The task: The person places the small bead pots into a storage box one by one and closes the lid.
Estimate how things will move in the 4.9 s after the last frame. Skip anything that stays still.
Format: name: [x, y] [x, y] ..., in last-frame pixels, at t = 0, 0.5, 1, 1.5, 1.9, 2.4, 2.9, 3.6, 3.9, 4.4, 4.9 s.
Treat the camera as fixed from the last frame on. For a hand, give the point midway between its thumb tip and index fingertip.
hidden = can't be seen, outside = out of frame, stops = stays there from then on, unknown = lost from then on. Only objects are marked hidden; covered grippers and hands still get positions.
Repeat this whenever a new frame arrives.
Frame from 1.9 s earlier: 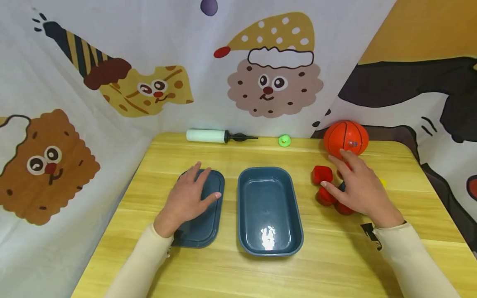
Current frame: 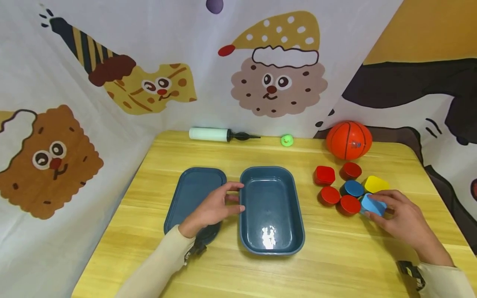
light blue square bead pot: [373, 206] [372, 205] [352, 195] [310, 191] [279, 204] [260, 228] [255, 234] stops
right hand: [371, 209] [371, 207] [351, 196] [309, 194] [276, 208] [256, 233] [251, 239] [273, 212] [299, 203] [340, 197] [343, 202]

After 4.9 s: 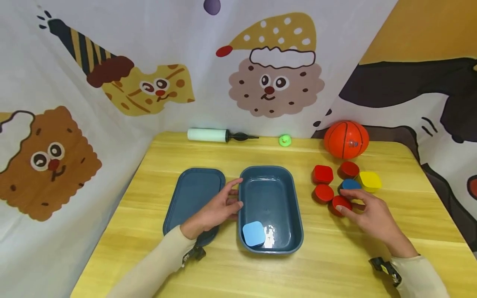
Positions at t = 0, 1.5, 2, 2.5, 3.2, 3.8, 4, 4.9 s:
red round bead pot: [341, 206] [304, 196] [279, 209] [271, 225] [272, 236] stops
right hand: [341, 201] [304, 197] [277, 212] [268, 228] [268, 232] [304, 191] [318, 186] [325, 194]

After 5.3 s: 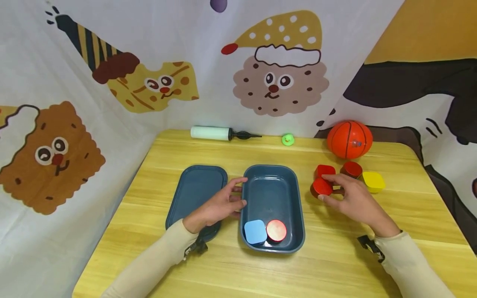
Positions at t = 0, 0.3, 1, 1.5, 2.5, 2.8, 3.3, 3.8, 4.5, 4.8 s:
red round bead pot: [321, 188] [307, 183] [267, 195] [257, 210] [254, 212] stops
right hand: [323, 188] [309, 183] [266, 197] [256, 213] [268, 197] [285, 185] [320, 173] [328, 169] [325, 174] [320, 174]

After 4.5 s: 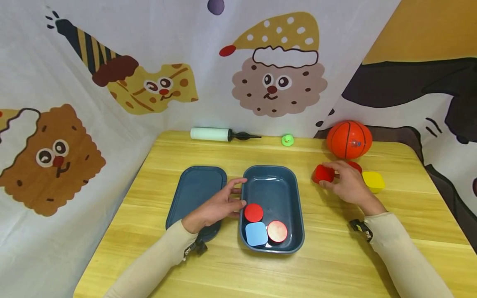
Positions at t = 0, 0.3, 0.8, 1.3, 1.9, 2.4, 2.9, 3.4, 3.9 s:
red square bead pot: [323, 174] [318, 174] [305, 175] [283, 191] [274, 208] [274, 213] stops
right hand: [325, 174] [320, 174] [304, 175] [282, 193] [270, 210] [269, 214] [276, 201] [306, 180] [338, 167]

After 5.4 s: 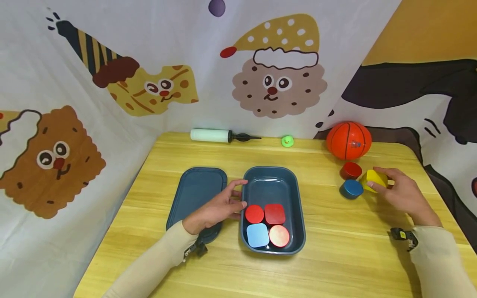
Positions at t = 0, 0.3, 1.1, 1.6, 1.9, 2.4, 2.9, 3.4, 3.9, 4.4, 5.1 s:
yellow square bead pot: [374, 180] [376, 176] [323, 168] [287, 173] [272, 180] [258, 193] [255, 195] stops
right hand: [374, 175] [373, 171] [318, 168] [282, 173] [267, 180] [252, 195] [252, 195] [273, 180] [322, 168] [357, 172] [356, 189]

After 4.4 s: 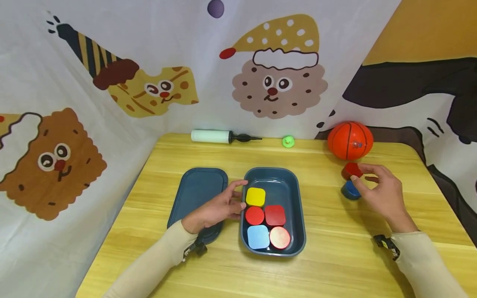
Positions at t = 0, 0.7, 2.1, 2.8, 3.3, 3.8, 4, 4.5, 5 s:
blue round bead pot: [351, 190] [354, 190] [319, 174] [282, 185] [273, 194] [272, 198] stops
right hand: [358, 172] [358, 190] [323, 174] [282, 186] [272, 196] [270, 200] [271, 197] [289, 179] [327, 161]

